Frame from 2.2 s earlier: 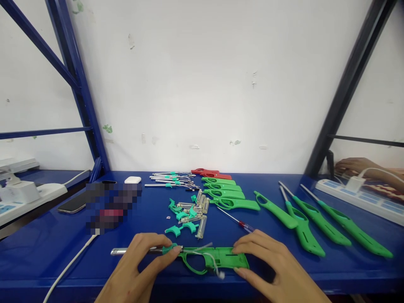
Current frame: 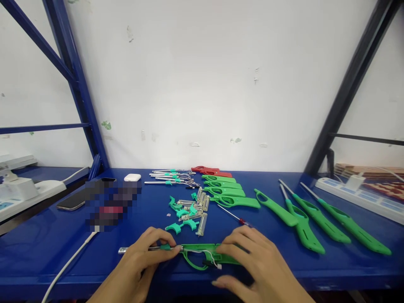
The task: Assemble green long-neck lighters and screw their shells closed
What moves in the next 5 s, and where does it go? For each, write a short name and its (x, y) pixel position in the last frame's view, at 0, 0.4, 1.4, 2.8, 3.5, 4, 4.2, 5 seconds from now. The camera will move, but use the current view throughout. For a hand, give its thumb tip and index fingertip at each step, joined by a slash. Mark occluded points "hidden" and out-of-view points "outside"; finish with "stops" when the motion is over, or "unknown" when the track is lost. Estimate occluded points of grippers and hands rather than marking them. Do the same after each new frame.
metal lighter neck with teal collar: (157, 248) (154, 249) (159, 250) (143, 249) (144, 249) (143, 250) (145, 251) (148, 251)
teal lighter trigger: (174, 227) (174, 227) (190, 246) (202, 252) (205, 250) stops
left hand: (162, 247)/(183, 260) (160, 250)/(184, 254) (183, 238)/(190, 244) (190, 241)/(195, 252) (197, 239)/(202, 248) (188, 242)/(204, 249) (198, 252)/(203, 256) (199, 252)/(208, 253)
right hand: (215, 281)/(218, 259) (213, 257)/(212, 260) (217, 254)/(211, 256) (217, 255)/(214, 259) (219, 251)/(214, 254) (217, 258)/(215, 259) (215, 257)/(216, 261) (214, 255)/(219, 260)

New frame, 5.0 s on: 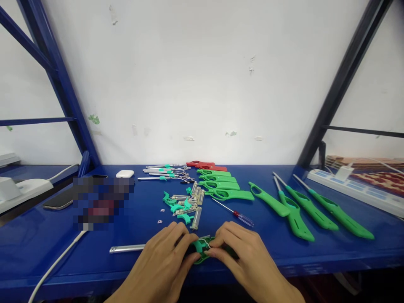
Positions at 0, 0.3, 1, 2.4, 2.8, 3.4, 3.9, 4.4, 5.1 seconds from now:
clear lighter gas tank: (196, 218) (196, 218) (196, 218) (196, 218) (196, 218) (196, 219) (198, 230) (205, 194) (208, 190)
left hand: (192, 246)/(202, 247) (192, 247)/(202, 244) (192, 248)/(202, 243) (194, 250)/(206, 242) (187, 244)/(199, 237) (155, 218)/(164, 215) (152, 218)/(157, 224) (153, 214)/(154, 223) (165, 213)/(165, 221)
right hand: (208, 248)/(212, 252) (208, 245)/(214, 251) (207, 247)/(214, 252) (209, 252)/(218, 262) (213, 249)/(217, 261) (202, 221)/(194, 219) (200, 233)/(202, 227) (206, 188)/(194, 191) (208, 188)/(204, 191)

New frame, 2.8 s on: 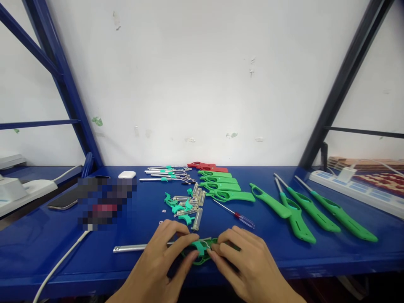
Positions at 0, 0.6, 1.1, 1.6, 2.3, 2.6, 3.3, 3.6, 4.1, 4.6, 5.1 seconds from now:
clear lighter gas tank: (198, 220) (197, 220) (199, 231) (206, 195) (209, 191) (205, 192) stops
tiny white plastic clip: (161, 222) (160, 221) hidden hidden hidden (190, 187) (197, 185) stops
left hand: (188, 245)/(200, 237) (156, 218)/(165, 216) (154, 219)/(158, 224) (154, 215)/(156, 223) (167, 214)/(167, 222) (183, 190)/(189, 193) (190, 186)/(198, 190) (187, 185)/(196, 189) (189, 186)/(197, 189) (188, 185)/(196, 187) (186, 185)/(194, 191)
right hand: (214, 250)/(217, 262) (203, 222)/(195, 220) (201, 234)/(202, 227) (207, 189)/(195, 192) (209, 189)/(205, 192) (203, 194)/(201, 193) (200, 198)/(200, 198) stops

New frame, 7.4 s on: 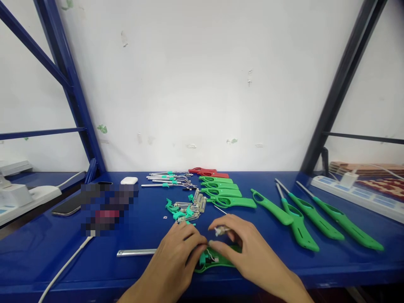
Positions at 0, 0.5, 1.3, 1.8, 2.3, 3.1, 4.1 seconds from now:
clear lighter gas tank: (222, 231) (219, 235) (217, 239) (223, 233) (224, 236) (224, 242) (224, 245)
left hand: (201, 242)/(210, 250) (200, 242)/(214, 238) (204, 239)/(211, 245) (201, 238)/(210, 242) (201, 240)/(209, 244) (200, 242)/(208, 249) (202, 245)/(209, 253)
right hand: (212, 239)/(210, 234) (218, 228)/(219, 244) (217, 230)/(223, 252) (216, 233)/(212, 236) (215, 236)/(212, 239) (213, 247)/(212, 246) (213, 250)/(212, 251)

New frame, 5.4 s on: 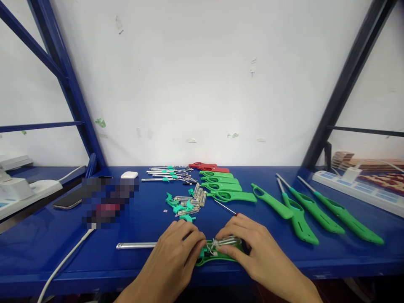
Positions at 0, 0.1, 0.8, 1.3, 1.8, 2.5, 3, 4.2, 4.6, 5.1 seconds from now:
green lighter top shell half: (273, 202) (273, 202) (273, 202) (273, 202) (273, 202) (273, 202) (273, 202) (273, 202) (269, 197) (225, 219)
left hand: (200, 238)/(208, 245) (203, 242)/(209, 248) (208, 254)/(211, 255) (208, 254)/(212, 253) (210, 254)/(215, 253) (209, 252)/(214, 253) (209, 252)/(213, 249) (200, 245)/(209, 242) (191, 239)/(201, 238) (159, 231)/(170, 217)
right hand: (217, 245)/(215, 244) (217, 246)/(217, 248) (220, 241)/(215, 252) (220, 244)/(220, 258) (221, 243)/(220, 257) (220, 239)/(215, 250) (247, 204)/(240, 195) (240, 197)/(237, 192) (267, 200)/(263, 194) (236, 228)/(222, 211)

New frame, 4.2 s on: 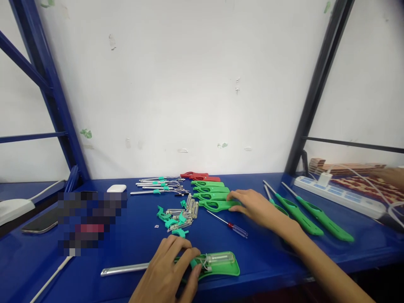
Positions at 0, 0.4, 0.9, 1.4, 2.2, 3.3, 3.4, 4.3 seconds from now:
green lighter bottom shell half: (211, 266) (208, 267) (208, 267) (198, 275) (199, 275) (202, 274) (203, 275) (203, 281)
metal lighter neck with teal collar: (139, 268) (139, 268) (139, 268) (108, 273) (110, 270) (141, 261) (142, 258) (112, 269)
teal lighter trigger: (194, 265) (194, 265) (194, 265) (194, 265) (193, 267) (197, 265) (198, 266) (196, 274)
green lighter top shell half: (278, 209) (258, 205) (220, 231) (197, 265) (198, 265) (203, 265) (204, 265) (203, 272)
left hand: (194, 261)/(203, 256) (184, 256)/(196, 253) (150, 250)/(163, 233) (164, 260)/(179, 253) (165, 261)/(179, 256) (164, 256)/(170, 262) (166, 256)/(173, 256) (149, 269)/(177, 256)
right hand: (231, 206)/(228, 201) (256, 207)/(253, 201) (229, 239)/(215, 222) (207, 276)/(194, 257) (209, 273)/(193, 264) (207, 276)/(194, 256) (207, 279)/(198, 260) (201, 289)/(192, 270)

